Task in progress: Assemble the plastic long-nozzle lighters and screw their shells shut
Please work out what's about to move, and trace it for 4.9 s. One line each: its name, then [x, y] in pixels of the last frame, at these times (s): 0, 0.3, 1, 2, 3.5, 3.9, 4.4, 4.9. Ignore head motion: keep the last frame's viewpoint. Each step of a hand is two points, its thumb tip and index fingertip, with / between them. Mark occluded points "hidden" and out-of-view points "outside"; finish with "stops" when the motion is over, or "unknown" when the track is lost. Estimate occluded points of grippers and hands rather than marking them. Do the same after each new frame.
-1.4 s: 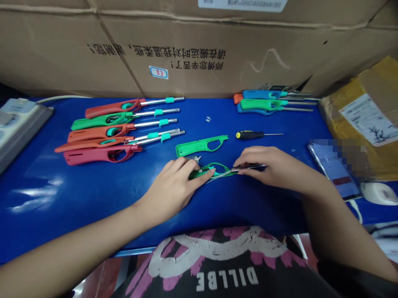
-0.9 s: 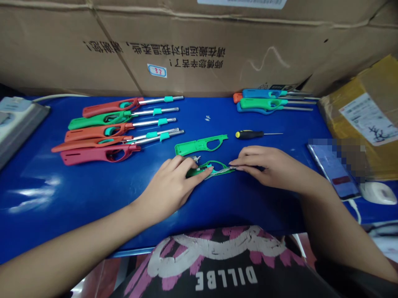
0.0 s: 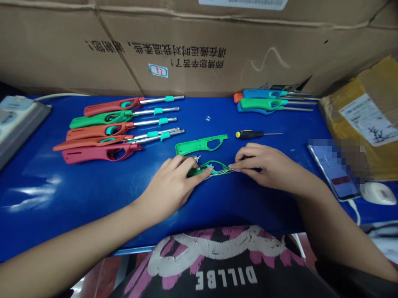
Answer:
left hand: [197, 179]/[213, 170] [199, 179]/[213, 165] [199, 179]/[211, 167] [201, 180]/[204, 165] [200, 180]/[209, 175] stops
right hand: [238, 168]/[232, 173] [233, 171]/[222, 164] [229, 177]/[227, 180] [223, 178]/[217, 175] [224, 173]/[220, 172] [225, 173]/[225, 174] [227, 172]/[223, 173] [229, 172]/[226, 173]

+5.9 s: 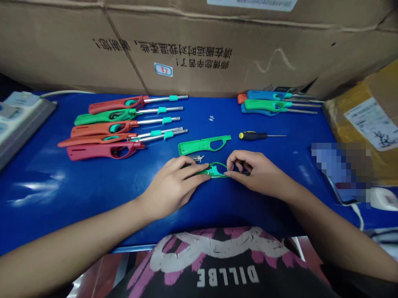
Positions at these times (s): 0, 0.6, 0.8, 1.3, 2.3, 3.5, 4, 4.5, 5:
small fuel cartridge with metal valve: [197, 158] [197, 158] [197, 158] [197, 158] [189, 163] [202, 172] [203, 174] stops
left hand: [200, 182]/[210, 177] [203, 180]/[210, 176] [203, 180]/[210, 176] [202, 180]/[209, 177] [191, 166]/[194, 160] [202, 177]/[206, 173] [205, 180]/[210, 175] [204, 181]/[209, 176] [204, 183]/[210, 177]
right hand: [229, 172]/[231, 172] [229, 172]/[230, 172] [228, 172]/[229, 172] [228, 171]/[229, 173] [232, 173]/[233, 173] [231, 174]/[232, 178] [223, 175]/[220, 178] stops

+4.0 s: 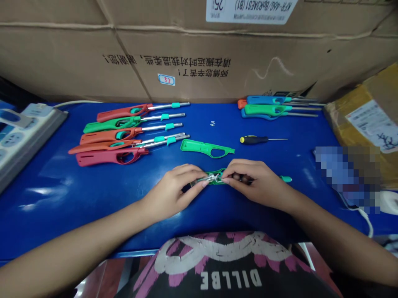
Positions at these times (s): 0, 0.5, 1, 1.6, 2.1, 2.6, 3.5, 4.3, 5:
right hand: [225, 180]/[222, 182] [225, 179]/[222, 180] [226, 180]/[221, 182] [226, 180]/[221, 183] [225, 181]/[221, 184] [228, 177]/[220, 177] [229, 177]/[227, 179] [231, 178]/[231, 180] [239, 176]/[236, 179]

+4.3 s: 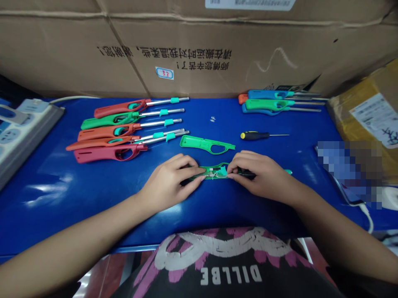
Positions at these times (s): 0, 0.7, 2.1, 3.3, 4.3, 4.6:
left hand: [202, 179]/[207, 172] [200, 177]/[205, 173] [199, 179]/[207, 175] [195, 178]/[216, 172] stops
right hand: [232, 174]/[231, 176] [239, 172]/[236, 176] [234, 174]/[221, 168] [227, 171]/[226, 171] stops

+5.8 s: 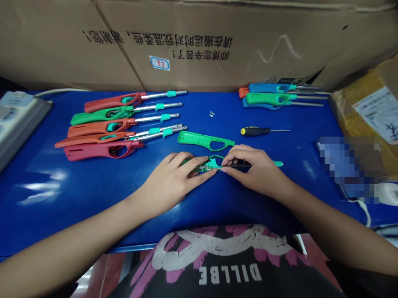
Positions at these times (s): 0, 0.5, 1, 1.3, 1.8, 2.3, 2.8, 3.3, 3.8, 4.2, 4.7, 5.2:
left hand: [195, 176]/[216, 171] [197, 178]/[214, 170] [197, 179]/[216, 170] [197, 180]/[215, 171] [196, 178]/[216, 171] [196, 178]/[216, 171] [198, 179]/[217, 172] [198, 178]/[217, 171] [195, 180]/[215, 171] [193, 178]/[214, 169] [197, 174]/[209, 167] [199, 175]/[209, 162]
right hand: [223, 167]/[224, 168] [227, 167]/[223, 168] [227, 166]/[224, 168] [227, 167]/[223, 168] [224, 168]/[224, 169] [225, 167]/[224, 168] [227, 167]/[225, 170] [225, 167]/[226, 170] [226, 167]/[228, 173] [226, 167]/[224, 172] [245, 169]/[242, 168] [236, 153]/[228, 149]

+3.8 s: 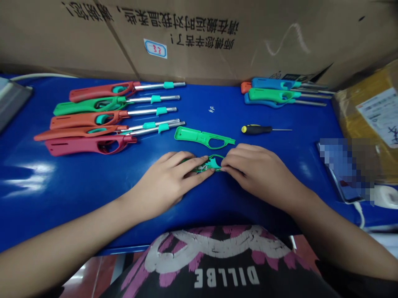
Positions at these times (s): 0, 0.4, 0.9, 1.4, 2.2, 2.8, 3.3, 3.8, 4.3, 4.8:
green plastic shell half: [204, 137] [204, 137] [204, 137] [204, 139] [212, 135] [207, 162] stops
left hand: [192, 179]/[213, 171] [190, 177]/[212, 168] [194, 174]/[207, 166] [196, 175]/[208, 161] [189, 157]/[196, 133] [188, 174]/[196, 158] [190, 174]/[195, 158] [188, 173]/[190, 159] [195, 174]/[197, 163] [194, 175]/[198, 165]
right hand: [225, 166]/[227, 172] [225, 167]/[223, 171] [245, 169]/[242, 168] [236, 152]/[228, 148] [235, 145]/[237, 146] [221, 172]/[213, 152] [220, 170]/[213, 156] [218, 169]/[211, 154] [222, 169]/[216, 162] [222, 169]/[219, 166]

